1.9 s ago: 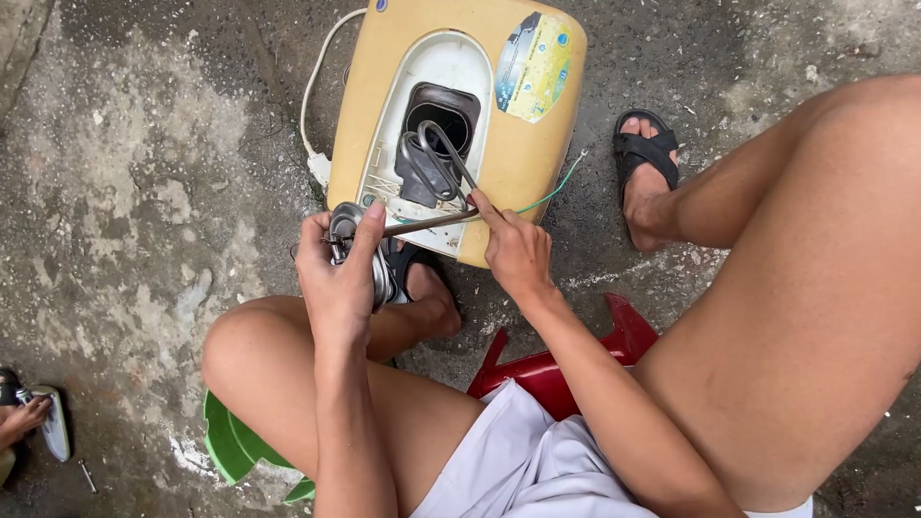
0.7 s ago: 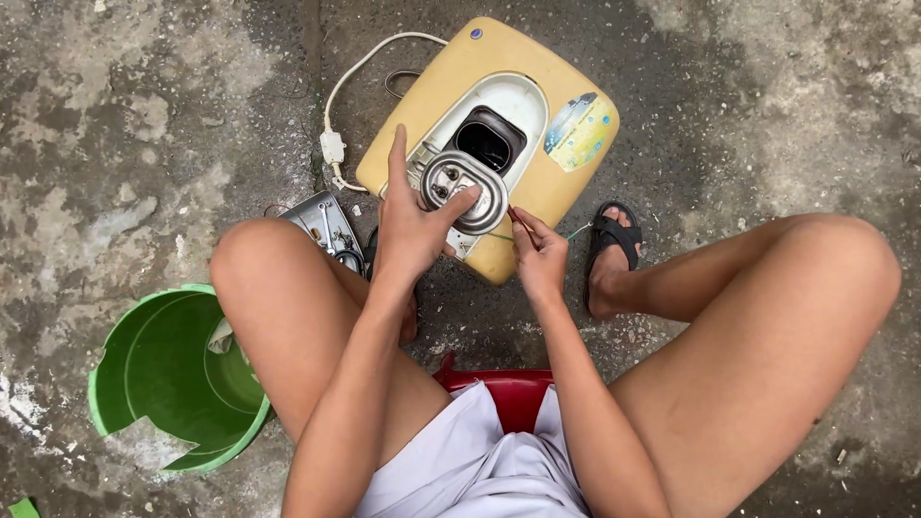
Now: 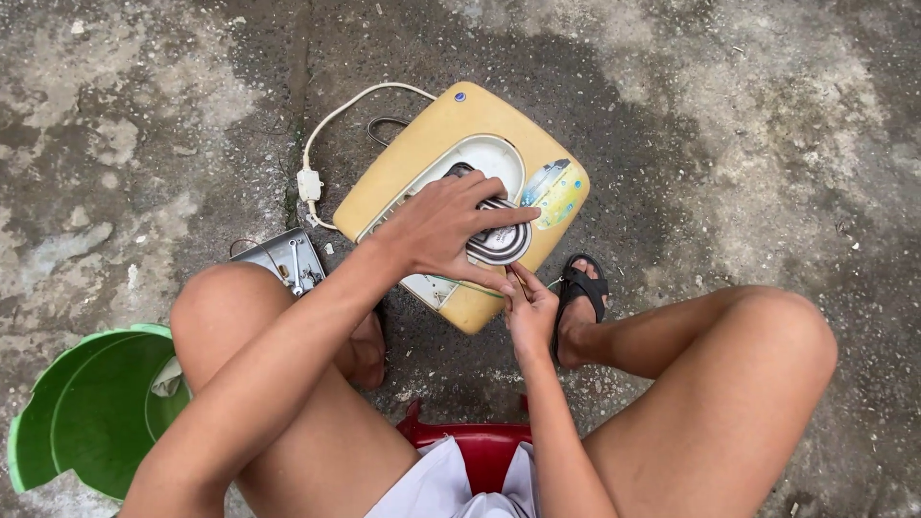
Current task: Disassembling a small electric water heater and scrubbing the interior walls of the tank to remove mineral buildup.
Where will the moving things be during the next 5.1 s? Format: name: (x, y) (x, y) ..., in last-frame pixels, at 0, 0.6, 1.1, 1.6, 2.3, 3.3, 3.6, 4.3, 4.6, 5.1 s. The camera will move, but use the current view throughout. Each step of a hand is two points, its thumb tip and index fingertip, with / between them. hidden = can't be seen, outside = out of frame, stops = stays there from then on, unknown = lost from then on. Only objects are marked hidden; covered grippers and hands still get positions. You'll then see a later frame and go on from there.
metal heating element with oval flange: (498, 235) (491, 228) (497, 230) (492, 231) (479, 231) (464, 226) (461, 223) (463, 229) stops
folded reddish-brown sandpaper: (511, 273) (529, 260) (502, 245) (490, 233) (530, 252) (489, 250) (492, 252) (495, 258) (492, 262) (486, 269)
left hand: (512, 292)/(533, 218) (537, 169)/(496, 105) (529, 178)/(471, 131) (522, 170)/(460, 145) (496, 164)/(440, 139) (474, 165)/(441, 118) (478, 156)/(442, 114) (480, 159)/(440, 113) (485, 156)/(448, 109) (476, 169)/(448, 116)
right hand: (511, 278)/(509, 261) (523, 269)/(546, 239) (495, 265)/(512, 235) (491, 262)/(499, 224) (531, 267)/(536, 240) (506, 273)/(493, 248) (507, 278)/(497, 249) (503, 277)/(498, 250) (493, 287)/(487, 258) (510, 276)/(485, 249)

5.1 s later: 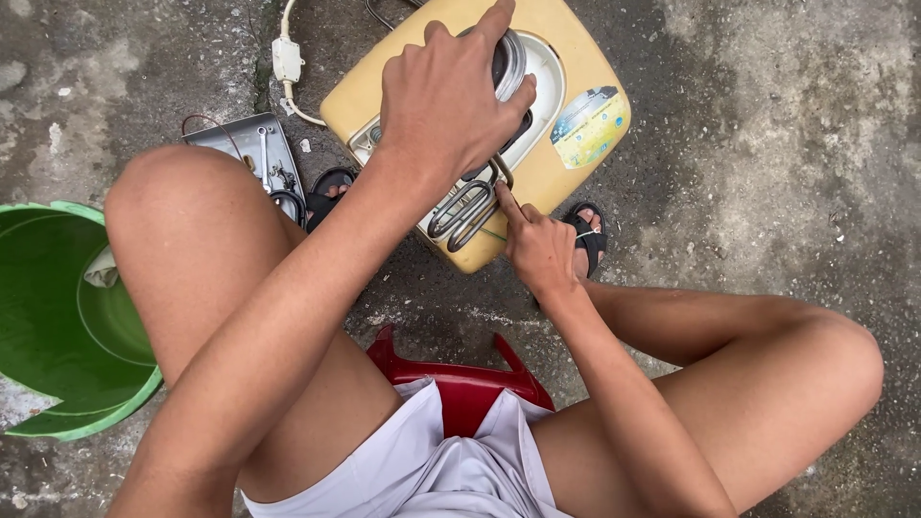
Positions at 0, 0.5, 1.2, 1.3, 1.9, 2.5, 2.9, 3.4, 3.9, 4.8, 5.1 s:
folded reddish-brown sandpaper: (497, 206) (489, 213) (474, 224) (474, 226) (499, 196) (494, 199) (491, 210) (486, 223) (499, 204) (483, 224) (483, 231)
left hand: (530, 79)/outside (521, 73)/(489, 11) (521, 72)/(488, 1) (523, 77)/(489, 1) (519, 90)/(492, 3) (514, 93)/(487, 2) (510, 91)/outside (504, 85)/outside stops
right hand: (521, 217)/(500, 181) (515, 233)/(490, 208) (499, 242)/(475, 219) (499, 242)/(476, 218) (529, 226)/(501, 187) (508, 220)/(492, 191) (507, 229)/(490, 202) (497, 236)/(479, 213) (516, 219)/(496, 195) (498, 235)/(476, 218) (489, 241)/(472, 220)

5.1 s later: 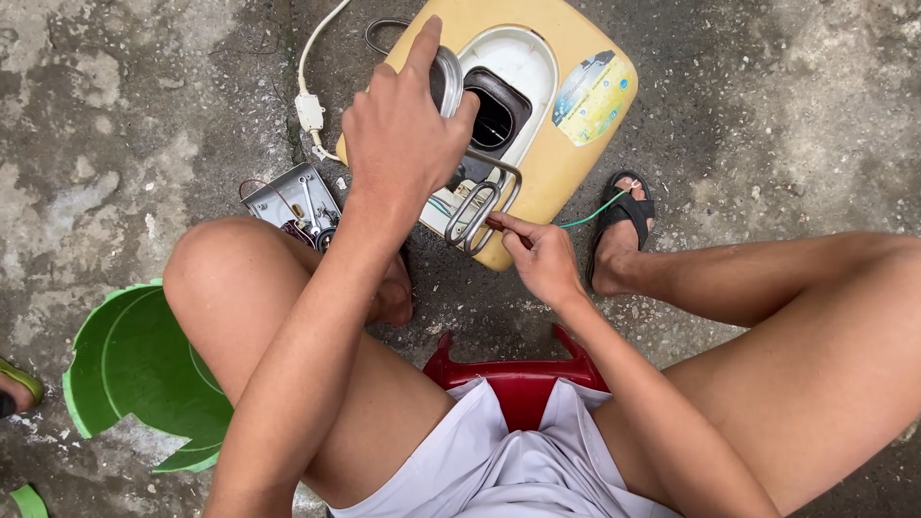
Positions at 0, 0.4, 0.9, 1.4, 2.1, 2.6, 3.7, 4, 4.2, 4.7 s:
folded reddish-brown sandpaper: (502, 227) (485, 237) (509, 199) (484, 236) (509, 197) (496, 220) (485, 237) (488, 228) (507, 191) (503, 202)
left hand: (471, 93)/(432, 15) (472, 94)/(434, 12) (473, 92)/(433, 9) (477, 89)/(438, 6) (476, 85)/(435, 4) (471, 81)/(429, 2) (463, 86)/(422, 4) (456, 89)/(419, 7) (459, 90)/(421, 20) (451, 88)/(421, 25)
right hand: (510, 236)/(490, 220) (503, 251)/(480, 231) (530, 214)/(509, 189) (503, 248)/(482, 227) (529, 203)/(506, 190) (518, 229)/(496, 211) (511, 249)/(482, 228) (510, 250)/(489, 219) (529, 212)/(510, 182) (509, 258)/(502, 221)

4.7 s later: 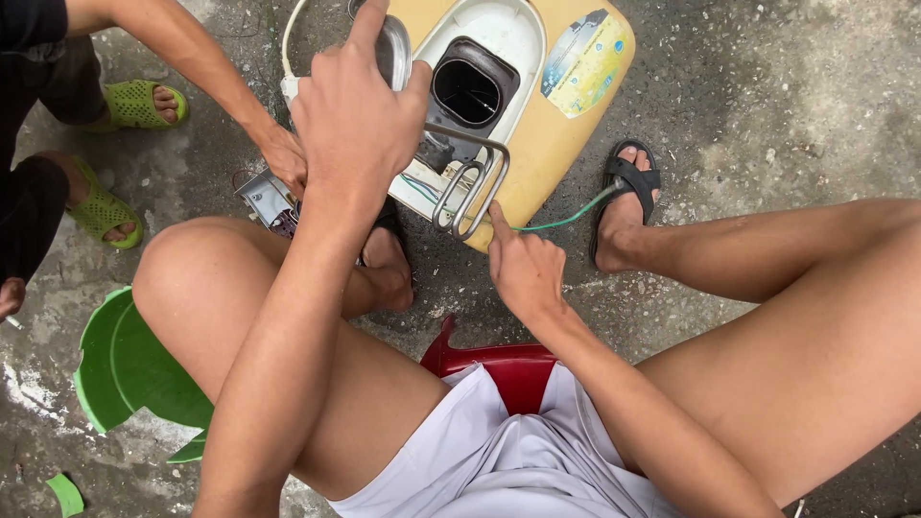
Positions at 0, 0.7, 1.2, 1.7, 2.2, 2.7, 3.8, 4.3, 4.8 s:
metal heating element with oval flange: (437, 129) (434, 128) (435, 129) (436, 132) (446, 134) (465, 129) (457, 133) (452, 128) (436, 115)
folded reddish-brown sandpaper: (491, 184) (486, 201) (486, 198) (469, 229) (473, 227) (482, 217) (508, 178) (503, 202) (549, 165)
left hand: (418, 67)/outside (414, 65)/(382, 2) (415, 64)/(379, 17) (418, 64)/(375, 2) (436, 61)/(383, 16) (462, 70)/(403, 7) (444, 92)/outside (444, 85)/outside (437, 88)/outside
right hand: (501, 243)/(493, 204) (494, 225)/(490, 189) (495, 227)/(490, 189) (481, 260)/(470, 223) (485, 231)/(468, 224) (487, 218)/(487, 222) (532, 202)/(504, 167) (518, 219)/(503, 193) (550, 172)/(552, 160)

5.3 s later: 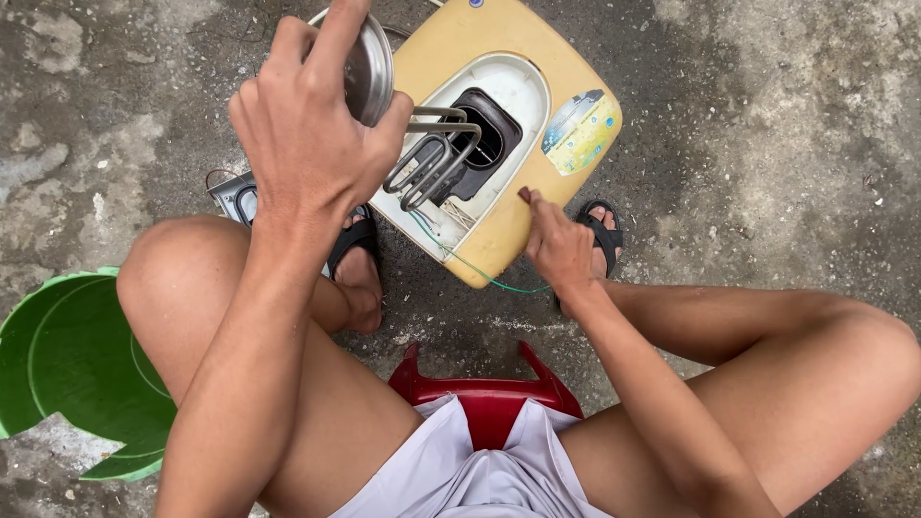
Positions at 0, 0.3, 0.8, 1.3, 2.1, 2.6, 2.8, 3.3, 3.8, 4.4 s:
metal heating element with oval flange: (413, 124) (402, 127) (385, 126) (411, 138) (506, 205) (516, 229) (502, 223) (505, 208) (528, 196) (541, 203)
folded reddish-brown sandpaper: (525, 196) (485, 225) (503, 207) (477, 256) (543, 227) (535, 247) (527, 242) (502, 251) (521, 243) (516, 243)
left hand: (394, 98)/(363, 1) (378, 93)/(345, 3) (368, 88)/(319, 28) (421, 74)/(347, 1) (526, 219)/(552, 150) (492, 249)/(570, 203) (435, 230)/(558, 208) (557, 224)/(540, 210) (497, 209)/(564, 208) (556, 215)/(572, 219)
right hand: (536, 211)/(534, 201) (503, 236)/(488, 220) (518, 224)/(509, 197) (494, 271)/(480, 246) (539, 236)/(541, 208) (532, 251)/(532, 238) (516, 246)/(521, 232) (497, 255)/(495, 248) (504, 240)/(504, 230) (509, 237)/(509, 238)

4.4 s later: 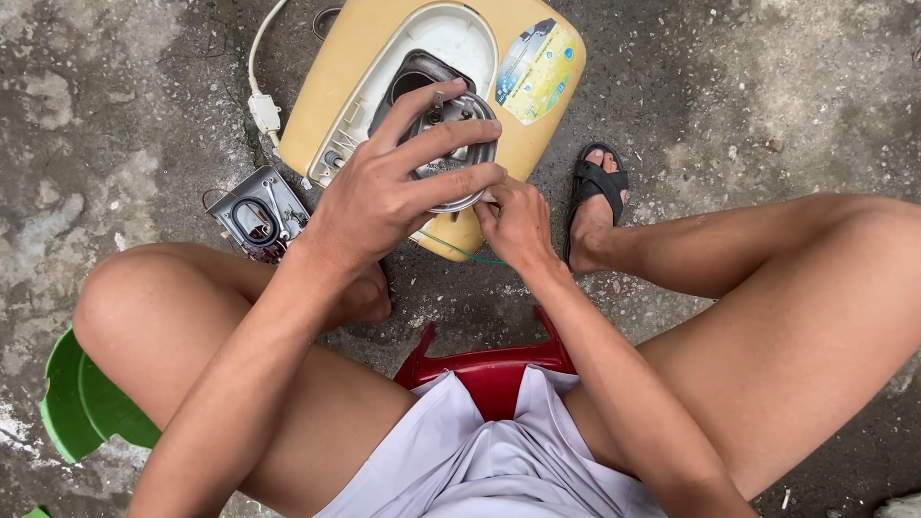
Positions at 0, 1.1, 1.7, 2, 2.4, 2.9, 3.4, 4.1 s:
metal heating element with oval flange: (455, 158) (458, 176) (447, 180) (437, 171) (278, 114) outside (168, 391) (242, 360)
folded reddish-brown sandpaper: (491, 206) hidden (462, 220) (463, 221) (498, 194) (492, 196) (487, 187) (496, 179)
left hand: (475, 168)/(493, 169) (474, 181)/(498, 189) (477, 197)/(493, 191) (461, 180)/(482, 174) (284, 78)/(278, 49) outside (95, 417)/(102, 436) (193, 341)/(201, 336)
right hand: (482, 200)/(483, 202) (482, 202)/(496, 201) (461, 223)/(448, 212) (466, 224)/(455, 214) (496, 197)/(492, 185) (500, 201)/(487, 188) (492, 191)/(488, 184) (497, 181)/(501, 181)

